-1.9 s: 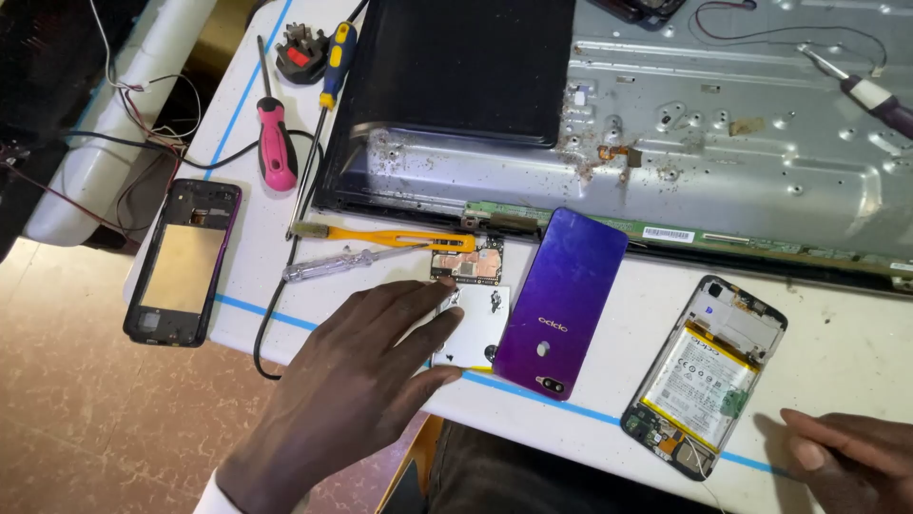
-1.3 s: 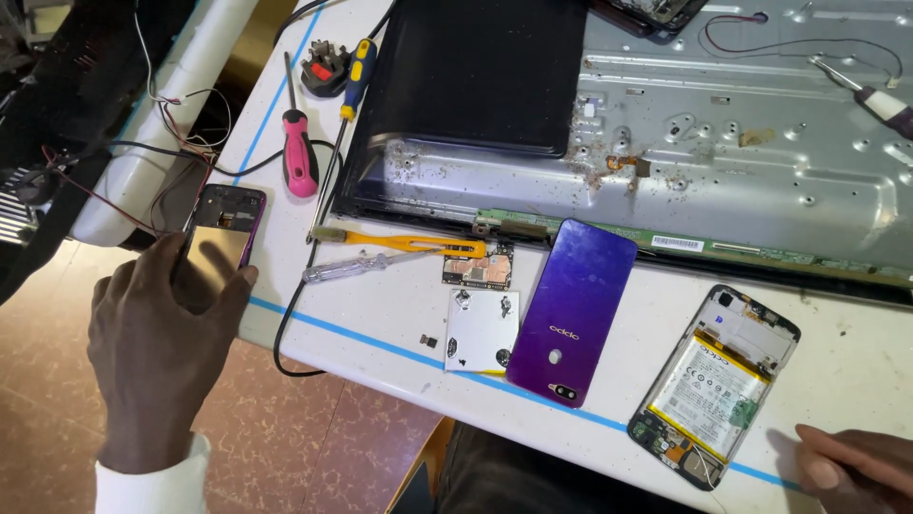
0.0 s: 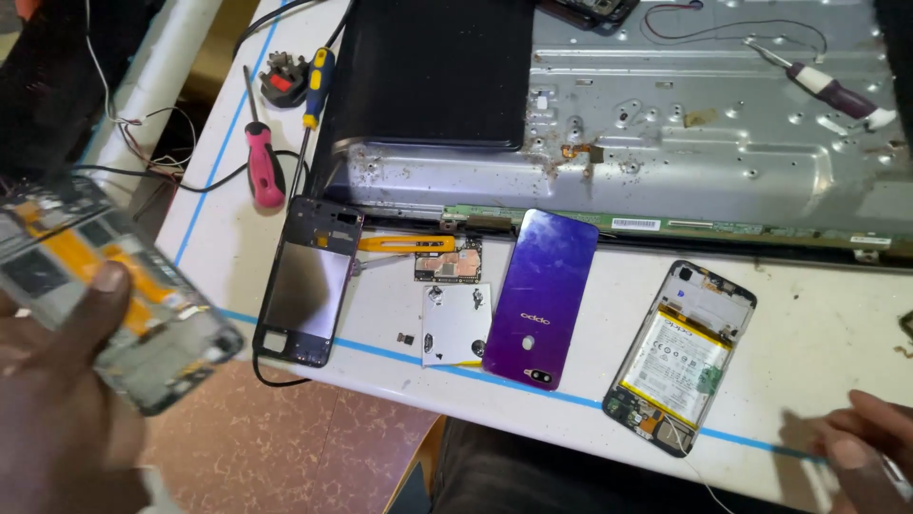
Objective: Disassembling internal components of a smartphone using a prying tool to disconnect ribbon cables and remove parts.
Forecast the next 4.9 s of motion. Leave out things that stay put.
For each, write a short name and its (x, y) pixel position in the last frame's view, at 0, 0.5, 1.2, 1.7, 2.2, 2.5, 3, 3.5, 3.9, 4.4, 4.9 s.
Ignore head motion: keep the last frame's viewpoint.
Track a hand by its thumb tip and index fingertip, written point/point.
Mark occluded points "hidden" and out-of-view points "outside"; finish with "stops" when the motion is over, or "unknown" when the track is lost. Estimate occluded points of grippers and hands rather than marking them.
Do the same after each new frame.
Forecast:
phone chassis with orange ribbon cables: (103, 286) (638, 378) (636, 413) (655, 429) (651, 437) (648, 435) (647, 433) (643, 436) (659, 442) (654, 428) (635, 415)
thin metal prying blade: hidden hidden (813, 498) outside hidden hidden hidden (737, 508) (760, 505) (783, 503) (786, 458)
left hand: (109, 264)/(86, 259) (670, 357)/(625, 283) (673, 416)/(654, 366) (666, 426)/(679, 392) (663, 448)/(655, 403) (662, 455)/(643, 399) (670, 450)/(647, 397) (668, 453)/(646, 401) (678, 456)/(662, 410) (682, 438)/(695, 415) (681, 410)/(657, 367)
right hand: (841, 441)/(856, 399) (756, 510)/(745, 460) (777, 508)/(751, 436) outside/(876, 477) outside outside/(756, 508) outside/(748, 500) outside (791, 513)/(808, 500) outside/(824, 512) (813, 479)/(843, 470)

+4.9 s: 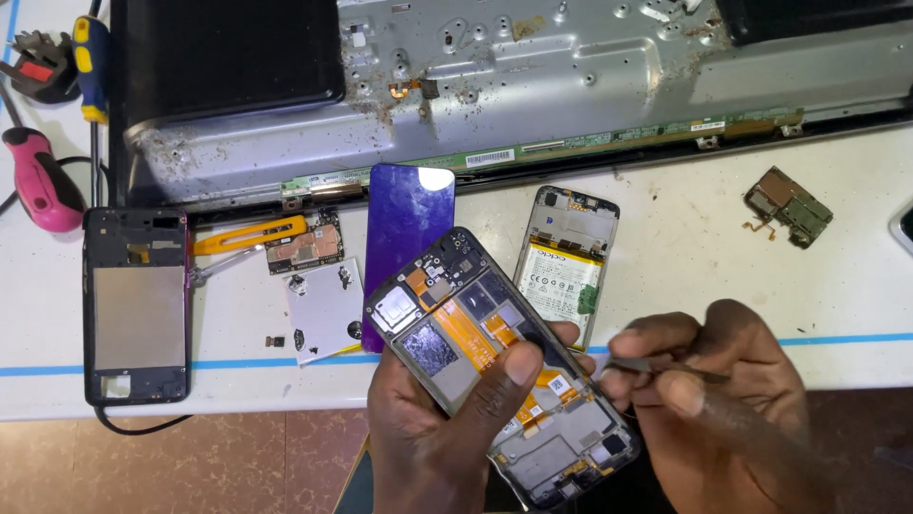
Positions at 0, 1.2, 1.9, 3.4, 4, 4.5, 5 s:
phone chassis with orange ribbon cables: (496, 368) (470, 385) (475, 348) outside outside outside outside
thin metal prying blade: (652, 367) hidden hidden (690, 19) (686, 24) (678, 27) (672, 34)
left hand: (533, 353)/(517, 311) (527, 366)/(494, 322) (519, 311)/(476, 268) outside outside outside outside
right hand: (676, 382)/(699, 365) (583, 469)/(618, 426) (684, 375)/(665, 366) (684, 31)/(741, 29) (679, 30)/(741, 28) (668, 33)/(732, 32) (662, 40)/(726, 33)

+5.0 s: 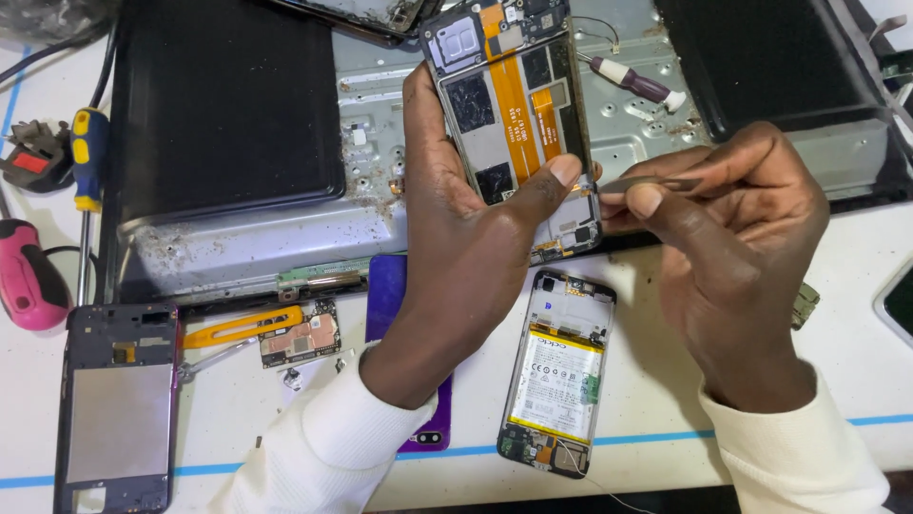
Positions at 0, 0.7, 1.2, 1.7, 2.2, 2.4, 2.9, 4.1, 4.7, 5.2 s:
phone chassis with orange ribbon cables: (514, 126) (513, 130) (509, 127) (514, 131) (507, 123) (507, 122) (531, 120) (515, 126) (530, 129) (516, 127)
thin metal prying blade: (645, 183) (641, 190) (639, 190) (637, 187) (679, 176) hidden hidden hidden hidden (665, 205)
left hand: (569, 157)/(462, 42) (562, 162)/(473, 56) (563, 160)/(459, 50) (564, 163)/(462, 54) (557, 141)/(479, 59) (564, 149)/(494, 72) (577, 158)/(518, 86) (568, 153)/(513, 89) (571, 154)/(527, 87) (555, 152)/(515, 104)
right hand: (636, 187)/(693, 186) (628, 191)/(675, 193) (625, 188)/(671, 197) (633, 194)/(676, 190) (656, 184)/(708, 162) (604, 188)/(627, 150) (599, 171)/(618, 184) (609, 176)/(633, 163) (612, 163)/(633, 167) (602, 170)/(620, 168)

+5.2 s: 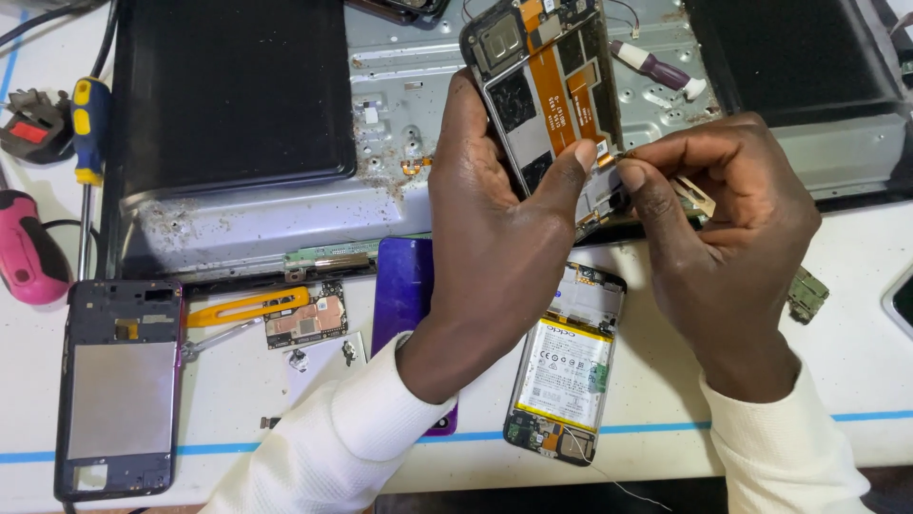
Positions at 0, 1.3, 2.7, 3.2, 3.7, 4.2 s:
phone chassis with orange ribbon cables: (548, 109) (550, 113) (551, 111) (550, 115) (549, 107) (707, 201)
left hand: (587, 136)/(548, 85) (601, 141)/(556, 80) (602, 143)/(555, 73) (602, 140)/(555, 73) (588, 128)/(526, 66) (669, 206)/(661, 141)
right hand: (629, 158)/(647, 157) (641, 167)/(656, 163) (642, 169)/(655, 163) (643, 167)/(659, 161) (689, 178)/(687, 140) (764, 78)/(785, 62)

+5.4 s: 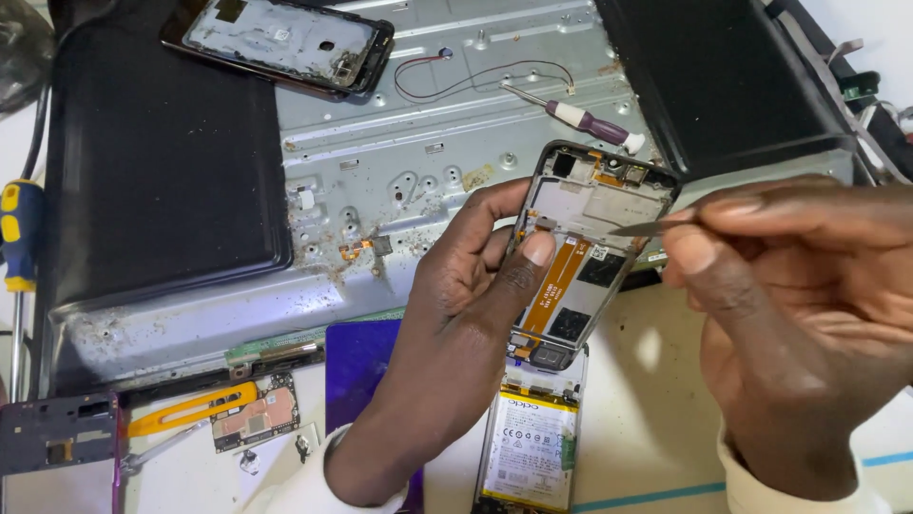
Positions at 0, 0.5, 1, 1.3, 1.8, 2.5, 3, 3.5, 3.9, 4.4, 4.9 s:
phone chassis with orange ribbon cables: (582, 254) (566, 260) stops
thin metal prying blade: (649, 228) (566, 231) (575, 229) (576, 228) (579, 230) (576, 235) (566, 238) (558, 253) (554, 249) (565, 252) (575, 266)
left hand: (548, 240)/(564, 194) (544, 241)/(555, 182) (544, 247)/(562, 172) (541, 247)/(558, 169) (540, 249)/(560, 169) (540, 254)/(560, 167) (538, 249)/(557, 163) (532, 240)/(557, 197) (528, 262)/(548, 177) (549, 258)/(545, 176) (549, 258)/(548, 178)
right hand: (684, 234)/(748, 217) (598, 225)/(611, 231) (592, 221)/(618, 228) (588, 225)/(622, 222) (587, 219)/(620, 233) (584, 223)/(614, 244) (588, 237)/(593, 266) (574, 253)/(573, 275) (580, 276)/(568, 280) (581, 274)/(574, 284) (601, 309)/(569, 285)

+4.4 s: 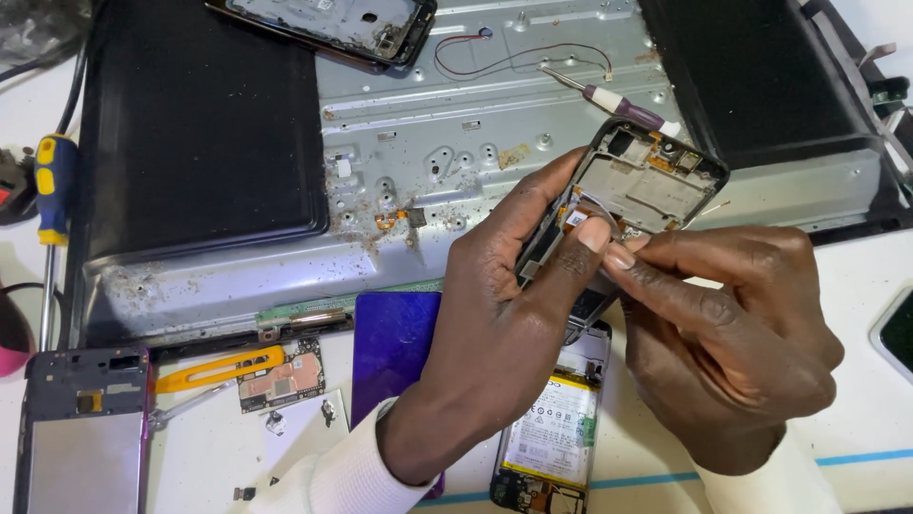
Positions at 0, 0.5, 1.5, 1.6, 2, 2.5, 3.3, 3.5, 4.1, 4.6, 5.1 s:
phone chassis with orange ribbon cables: (613, 228) (615, 228) (612, 232) (610, 233) (617, 240) (626, 244) (806, 203) (787, 211) (614, 282) (613, 245) (626, 306)
thin metal prying blade: (608, 224) (619, 238) (604, 223) (602, 220) (666, 199) (751, 170) hidden hidden hidden hidden hidden
small thin flex cable: hidden hidden hidden (582, 198) (587, 202) (601, 204) hidden hidden (653, 387) stops
left hand: (602, 223)/(593, 149) (601, 223)/(597, 150) (584, 219)/(595, 165) (573, 212)/(567, 195) (564, 208)/(550, 197) (574, 212)/(565, 197) (645, 374)/(653, 381) (673, 384)/(670, 389) (626, 252)/(615, 225) (528, 138)/(649, 243) (586, 206)/(704, 251)
right hand: (621, 248)/(616, 255) (642, 281)/(613, 255) (624, 231)/(624, 245) (629, 230)/(623, 247) (688, 217)/(729, 202) (793, 182)/(804, 169) outside outside (731, 206)/(692, 197) (718, 224)/(714, 175) (787, 189)/(757, 163)

